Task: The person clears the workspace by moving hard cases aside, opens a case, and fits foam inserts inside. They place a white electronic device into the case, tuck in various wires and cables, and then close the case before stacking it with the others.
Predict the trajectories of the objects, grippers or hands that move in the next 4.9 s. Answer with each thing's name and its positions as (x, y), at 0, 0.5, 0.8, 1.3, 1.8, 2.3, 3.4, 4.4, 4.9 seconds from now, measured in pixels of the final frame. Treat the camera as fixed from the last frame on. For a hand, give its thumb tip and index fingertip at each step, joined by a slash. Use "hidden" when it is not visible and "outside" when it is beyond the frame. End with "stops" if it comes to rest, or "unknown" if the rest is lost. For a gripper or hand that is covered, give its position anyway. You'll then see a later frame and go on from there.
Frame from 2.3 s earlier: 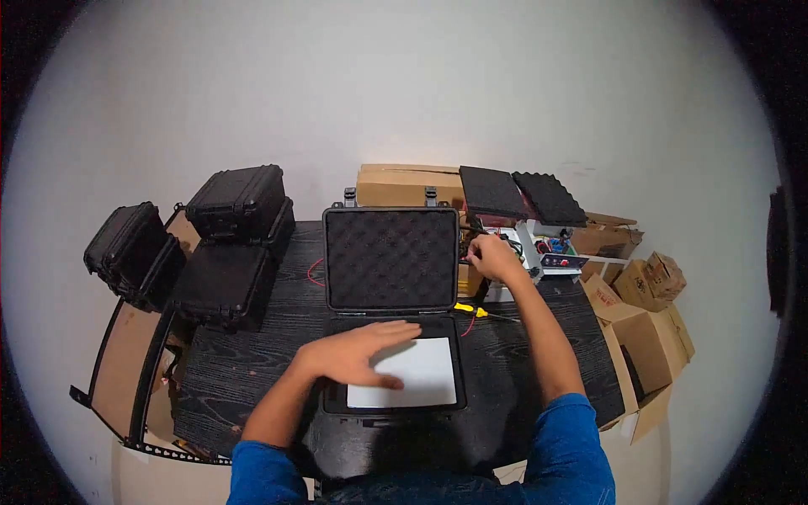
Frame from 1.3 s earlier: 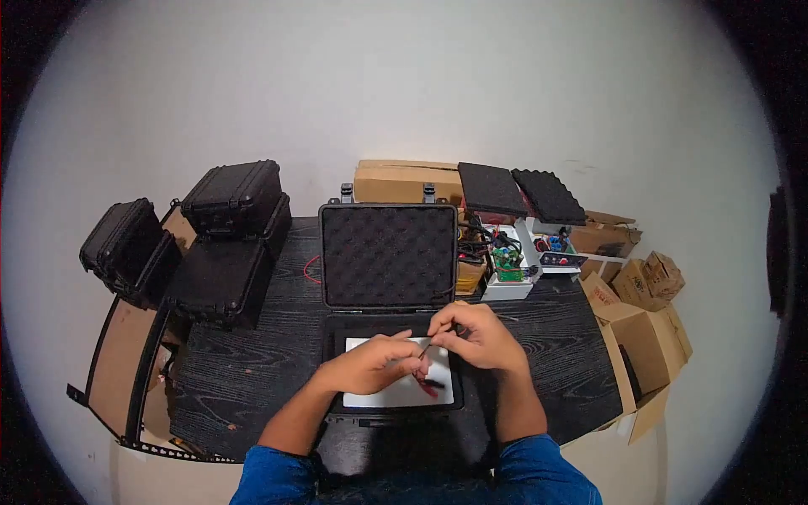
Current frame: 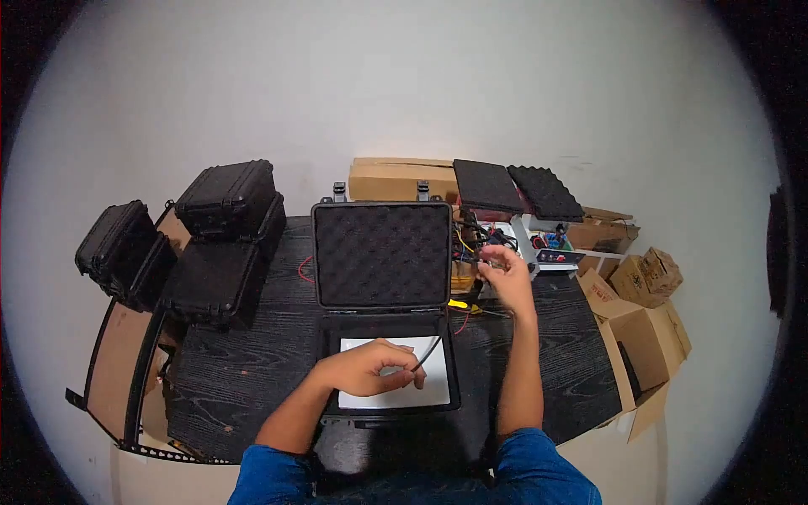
red and black test lead with clips: (442, 331) (488, 341) (467, 343) (448, 339) (435, 362) (385, 334) (386, 318) (406, 341) (376, 325)
left hand: (413, 379)/(417, 383) (415, 389)/(403, 398) (418, 385)/(406, 396) (417, 381)/(407, 392) (404, 345)/(399, 374) (366, 305)/(412, 322) (384, 303)/(393, 277) (400, 351)/(406, 375) (357, 307)/(387, 311)
right hand: (482, 265)/(483, 249) (588, 289)/(588, 285) (518, 277)/(512, 273) (473, 278)/(480, 276) (511, 302)/(521, 301) (406, 355)/(397, 309) (397, 334)/(404, 332) (422, 326)/(425, 317) (404, 332)/(398, 329)

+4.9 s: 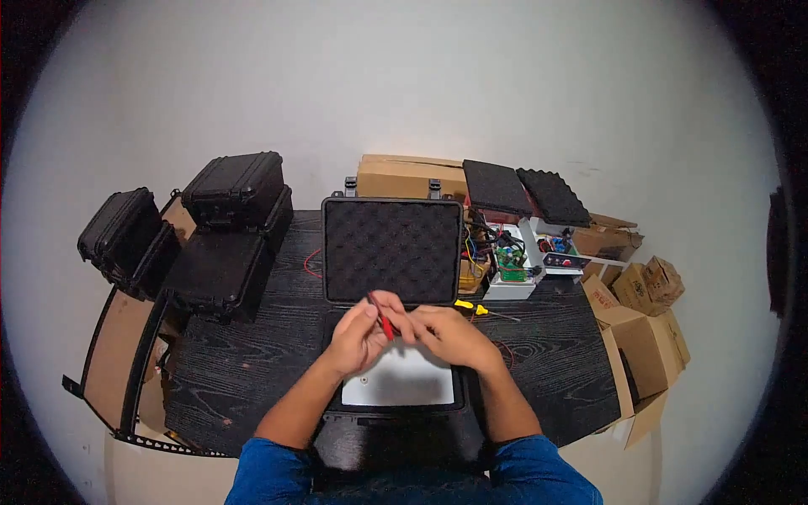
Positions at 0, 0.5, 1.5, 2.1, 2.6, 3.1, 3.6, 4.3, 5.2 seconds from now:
red and black test lead with clips: (385, 322) (403, 319) (370, 302) (402, 346) (398, 348) (401, 333) (375, 307) (412, 345) (379, 309)
left hand: (368, 303)/(398, 307) (404, 313)/(409, 320) (349, 281)/(376, 285) (409, 333)/(406, 364) (401, 330)/(406, 366) (395, 319)/(412, 338) (387, 318)/(391, 292) (418, 356)/(407, 376) (368, 301)/(376, 324)
right hand: (412, 329)/(406, 326) (418, 338)/(419, 340) (403, 337)/(406, 337) (433, 322)/(429, 313) (430, 328)/(426, 325) (436, 332)/(435, 321) (433, 322)/(441, 324) (430, 340)/(432, 336) (414, 315)/(406, 304)

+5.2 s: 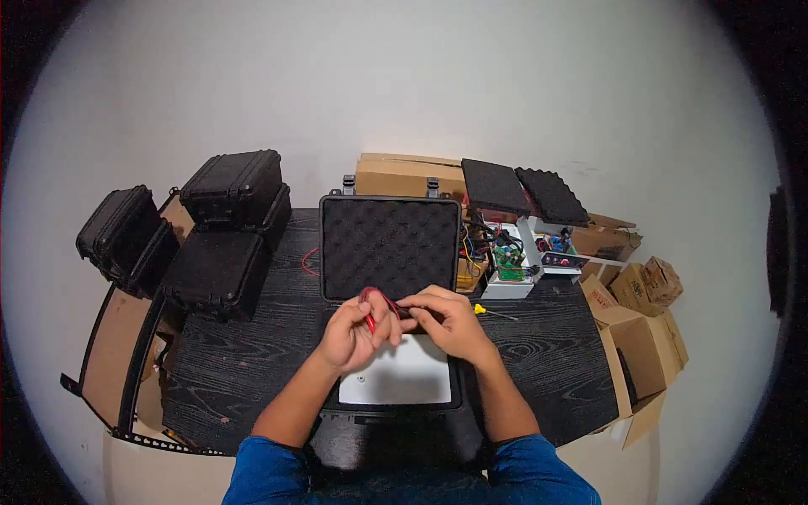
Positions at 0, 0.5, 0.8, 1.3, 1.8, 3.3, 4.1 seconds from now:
red and black test lead with clips: (376, 307) (359, 305) (362, 296) (401, 325) (387, 347) (372, 304) (380, 305)
left hand: (365, 298)/(373, 321) (340, 287)/(357, 301) (342, 280)/(361, 278) (409, 333)/(407, 342) (394, 335)/(395, 365) (363, 285)/(381, 280) (398, 313)/(399, 316)
right hand: (411, 313)/(403, 302) (412, 313)/(410, 311) (412, 328)/(412, 337) (418, 336)/(417, 334) (412, 333)/(417, 324) (397, 333)/(390, 322) (402, 337)/(402, 326)

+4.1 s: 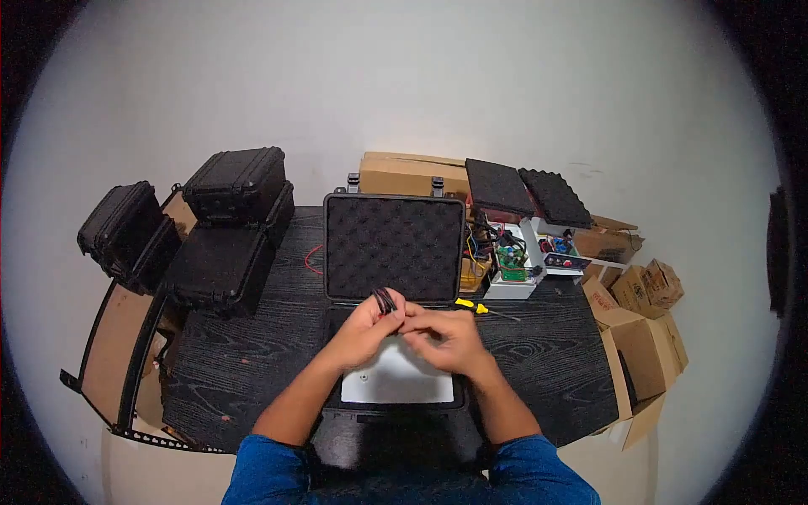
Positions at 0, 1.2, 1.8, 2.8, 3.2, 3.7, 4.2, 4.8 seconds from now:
red and black test lead with clips: (385, 303) (391, 344) (379, 323) (325, 375) (328, 373) (329, 367) (326, 378) (333, 381)
left hand: (403, 311)/(404, 314) (414, 368)/(389, 271) (389, 338)/(362, 273) (335, 385)/(319, 359) (331, 371)/(322, 367) (335, 373)/(324, 365) (325, 399)/(320, 374) (328, 400)/(325, 387)
right hand: (406, 335)/(407, 325) (402, 357)/(389, 334) (393, 340)/(389, 328) (337, 372)/(329, 364) (338, 372)/(330, 364) stops

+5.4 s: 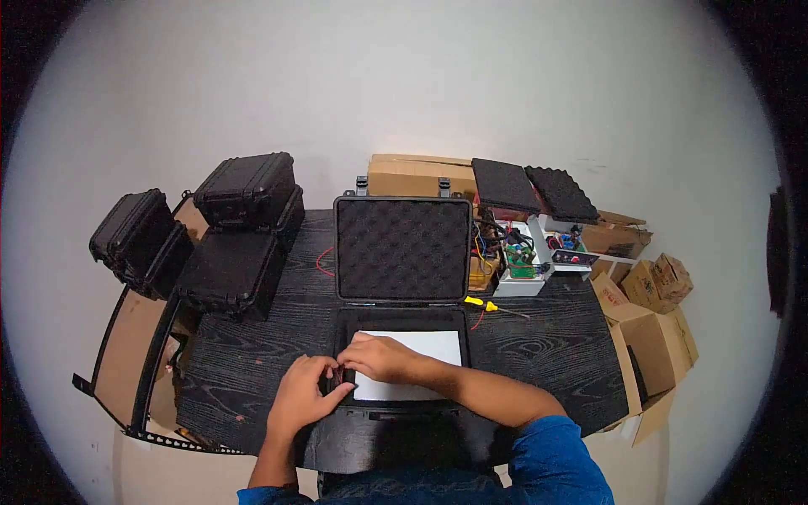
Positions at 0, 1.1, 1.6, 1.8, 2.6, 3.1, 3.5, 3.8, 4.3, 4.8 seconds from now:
black power cable with blue and yellow wires: (484, 239) (484, 239) (484, 239) (484, 239) (484, 239) (484, 239) (484, 239) (493, 243) (489, 247) (491, 254)
left hand: (347, 387)/(333, 371) (345, 379)/(339, 372) (351, 372)/(344, 367) (348, 370)/(341, 359) (365, 358)/(359, 326) (369, 363)/(358, 335) (416, 342)/(424, 320) (420, 333)/(430, 329) (419, 330)/(423, 328) (418, 332)/(423, 329)
right hand: (349, 370)/(342, 363) (428, 314)/(428, 304) (429, 320)/(427, 308) (431, 321)/(429, 307) (446, 332)/(445, 307) (454, 327)/(453, 302) (480, 287)/(487, 273) (494, 259)/(498, 252) (448, 241)/(444, 228) (453, 226)/(457, 220)

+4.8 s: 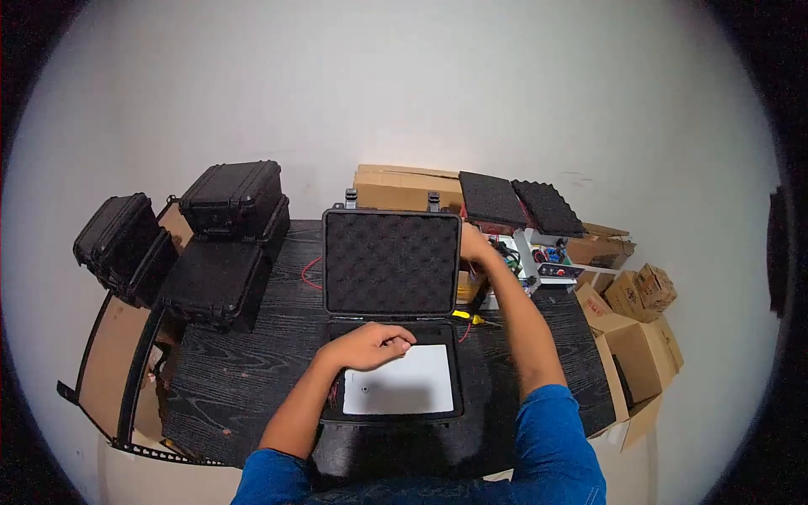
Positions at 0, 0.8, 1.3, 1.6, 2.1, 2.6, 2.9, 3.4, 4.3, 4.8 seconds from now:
black power cable with blue and yellow wires: (477, 268) (481, 266) (477, 254) (476, 252) (472, 253) (497, 221) (498, 266) (484, 289) (484, 328) (468, 322)
left hand: (408, 347)/(412, 344) (408, 348)/(412, 343) (409, 348)/(411, 345) (409, 349)/(411, 345) (407, 349)/(411, 345) (408, 349)/(412, 344) (408, 349)/(412, 344) (407, 349)/(411, 345) (402, 397)/(439, 366) (389, 320)/(405, 336)
right hand: (440, 240)/(444, 234) (458, 257)/(458, 250) (472, 222)/(477, 226) (466, 214)/(467, 215) (456, 215)/(460, 214) (544, 201)/(542, 194) (559, 246)/(549, 238) (491, 271)/(494, 265) (534, 285)/(496, 264) (542, 284)/(547, 282)

